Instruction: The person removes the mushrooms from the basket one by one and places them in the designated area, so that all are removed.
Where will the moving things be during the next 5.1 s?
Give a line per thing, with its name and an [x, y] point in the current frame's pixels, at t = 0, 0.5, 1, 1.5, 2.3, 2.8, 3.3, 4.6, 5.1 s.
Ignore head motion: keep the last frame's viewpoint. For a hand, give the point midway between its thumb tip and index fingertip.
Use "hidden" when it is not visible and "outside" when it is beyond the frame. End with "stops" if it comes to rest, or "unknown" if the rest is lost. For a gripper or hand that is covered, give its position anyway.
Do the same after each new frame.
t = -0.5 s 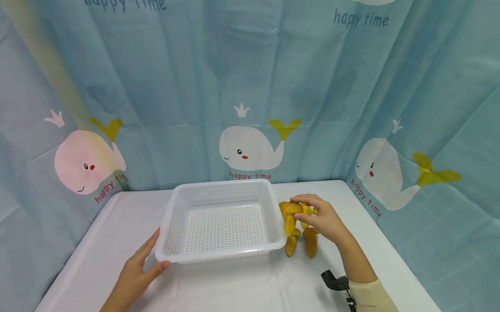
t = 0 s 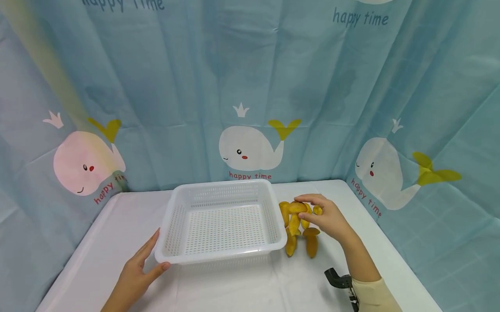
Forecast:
yellow toy mushroom: [295, 217] [306, 213] [320, 220] [323, 226] [331, 230] [332, 233] [333, 236] [330, 240] [330, 241]
right hand: [293, 208] [305, 206] [318, 212] [321, 218] [327, 223] [329, 225] [329, 228] [325, 232] [325, 232]

